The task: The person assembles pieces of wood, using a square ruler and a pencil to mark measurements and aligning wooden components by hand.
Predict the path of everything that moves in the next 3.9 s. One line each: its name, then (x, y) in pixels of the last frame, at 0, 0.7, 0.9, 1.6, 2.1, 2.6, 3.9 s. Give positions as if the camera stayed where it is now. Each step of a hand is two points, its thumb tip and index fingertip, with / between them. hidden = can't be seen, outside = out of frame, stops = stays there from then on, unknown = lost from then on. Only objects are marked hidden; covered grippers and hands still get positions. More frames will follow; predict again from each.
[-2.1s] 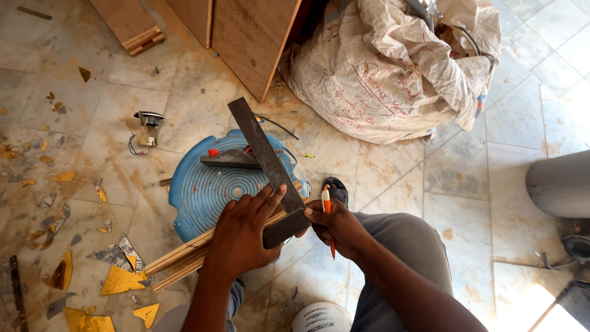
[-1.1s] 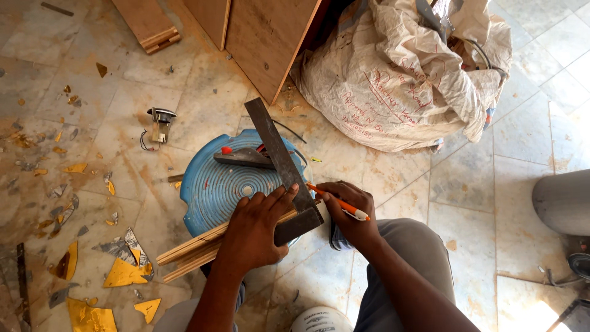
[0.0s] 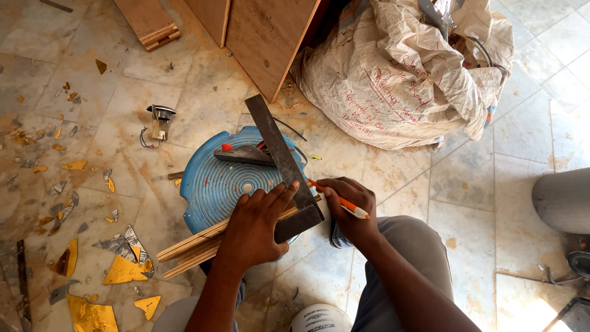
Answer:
dark metal try square: (285, 161) (285, 161) (285, 161) (286, 162) (285, 161) (304, 171) (295, 189)
orange and white pencil: (340, 200) (350, 210) (353, 209) (356, 210) (340, 199) (343, 206) (320, 212)
assembled plywood strips: (222, 237) (222, 237) (223, 237) (223, 238) (223, 239) (242, 237) (234, 240)
left hand: (283, 248)/(296, 180) (284, 247)/(295, 181) (283, 247)/(295, 181) (284, 247)/(296, 181) (285, 247)/(297, 180) (301, 245)/(312, 189) (288, 238)/(296, 187)
right hand: (329, 188)/(323, 186) (342, 194)/(331, 196) (344, 194)/(332, 199) (346, 193)/(336, 202) (324, 196)/(327, 215) (311, 204)/(318, 215) (303, 203)/(305, 216)

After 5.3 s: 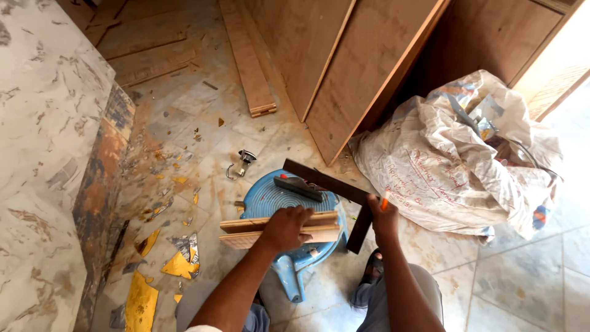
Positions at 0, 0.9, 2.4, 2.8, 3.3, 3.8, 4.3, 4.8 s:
dark metal try square: (343, 189) (312, 181) (286, 190) stops
orange and white pencil: (384, 201) (327, 182) (356, 197) (339, 210) (339, 211) (338, 207) (327, 205) (344, 191)
left hand: (309, 239)/(311, 210) (310, 234)/(311, 203) (313, 236)/(311, 207) (315, 220)/(308, 205) (315, 221)/(307, 215) (309, 211)/(306, 207) (287, 203)/(286, 206) (328, 239)/(330, 220)
right hand: (371, 196)/(373, 211) (317, 186)/(326, 184) (345, 189)/(340, 189) (327, 213)/(328, 204) (327, 214)/(328, 204) (326, 212)/(327, 201) (323, 207)/(321, 204) (321, 209)/(322, 201)

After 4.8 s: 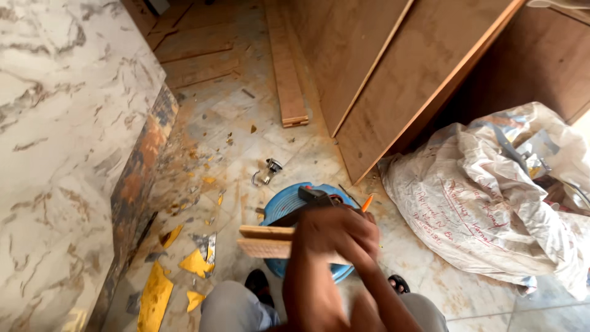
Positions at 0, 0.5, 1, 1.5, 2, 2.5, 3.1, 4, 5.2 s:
orange and white pencil: (365, 207) (353, 219) (352, 221) (354, 226) (389, 220) (359, 217) (358, 220) (340, 223) (364, 219)
assembled plywood strips: (284, 243) (291, 243) (295, 246) (296, 240) (297, 235) (296, 232) (296, 232) (288, 235) (265, 241)
left hand: (345, 262)/(349, 242) (412, 248)/(413, 216) (314, 205)/(312, 187) (298, 217)/(286, 213) (297, 215)/(285, 215) (297, 213)/(284, 219) (296, 212)/(284, 220) (283, 242)/(269, 239) (267, 249)/(252, 228)
right hand: (339, 223)/(341, 215) (342, 221)/(344, 216) (342, 221)/(344, 217) (344, 216)/(344, 217) (375, 211)/(373, 210) (344, 215)/(346, 213) (342, 216)/(343, 217) (326, 233)/(330, 225) (355, 215)/(355, 218)

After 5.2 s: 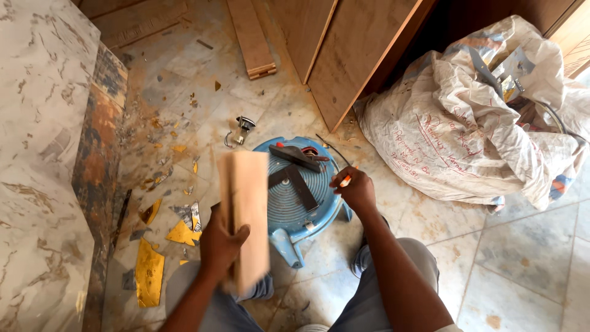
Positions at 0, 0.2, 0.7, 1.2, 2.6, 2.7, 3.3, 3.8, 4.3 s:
orange and white pencil: (346, 181) (348, 179) (362, 173) (369, 167) (363, 172) (362, 174) (365, 171) (374, 170) (373, 175)
assembled plywood strips: (245, 219) (264, 204) (281, 188) (284, 187) (283, 193) (284, 194) (303, 197) (310, 199) (309, 201)
left hand: (248, 228)/(229, 208) (256, 222)/(255, 189) (280, 198)/(283, 167) (253, 208)/(231, 177) (279, 171)/(270, 170) (281, 173)/(273, 178) (291, 177)/(280, 187) (292, 179)/(284, 189) (292, 180)/(285, 190)
right hand: (336, 179)/(336, 181) (337, 179)/(338, 181) (350, 166)/(349, 171) (344, 165)/(353, 159) (350, 164)/(352, 166) (347, 165)/(350, 166) (342, 177)/(351, 168) (349, 170)/(361, 167) (346, 169)/(352, 167)

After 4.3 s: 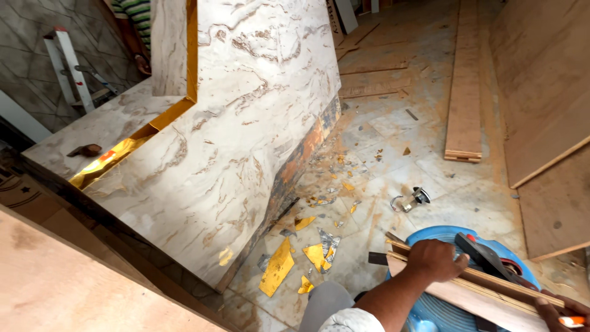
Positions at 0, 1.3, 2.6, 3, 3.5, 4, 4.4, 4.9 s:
orange and white pencil: (576, 322) (583, 319) (562, 316) (564, 315) (573, 318) stops
assembled plywood strips: (466, 290) (470, 286) (453, 274) stops
left hand: (467, 259)/(446, 261) (471, 255)/(449, 257) (463, 250)/(443, 250) stops
right hand: (535, 289)/(542, 293) (555, 293)/(560, 300) (548, 295)/(543, 297) (547, 294)/(546, 296) (553, 297)/(553, 297) stops

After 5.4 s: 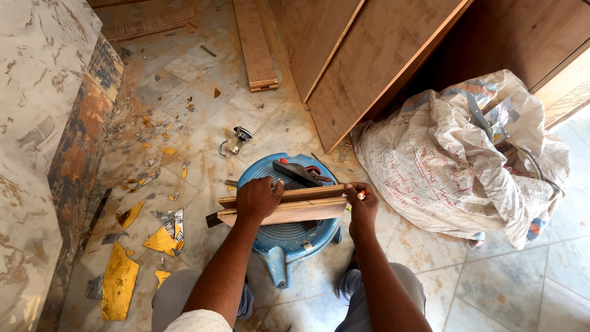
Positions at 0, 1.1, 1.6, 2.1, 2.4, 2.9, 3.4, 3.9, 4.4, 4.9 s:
assembled plywood strips: (284, 205) (285, 205) (285, 206) (284, 205) (283, 205) (287, 208) (291, 211) (286, 214) (289, 216) (290, 219)
left hand: (282, 182)/(271, 190) (283, 183)/(271, 190) (283, 184)/(271, 192) (283, 183)/(271, 191) (283, 183)/(272, 191) (284, 185)/(272, 192) (284, 186)/(273, 195) (280, 181)/(274, 177) (199, 158)/(220, 149) (175, 128)/(200, 119)
right hand: (348, 186)/(349, 187) (348, 186)/(349, 186) (348, 187)/(349, 187) (348, 187)/(348, 187) (347, 187)/(348, 187) (349, 188)/(349, 188) (350, 189)/(351, 189) (337, 192)/(340, 186) (341, 191)/(344, 187) (347, 191)/(350, 190)

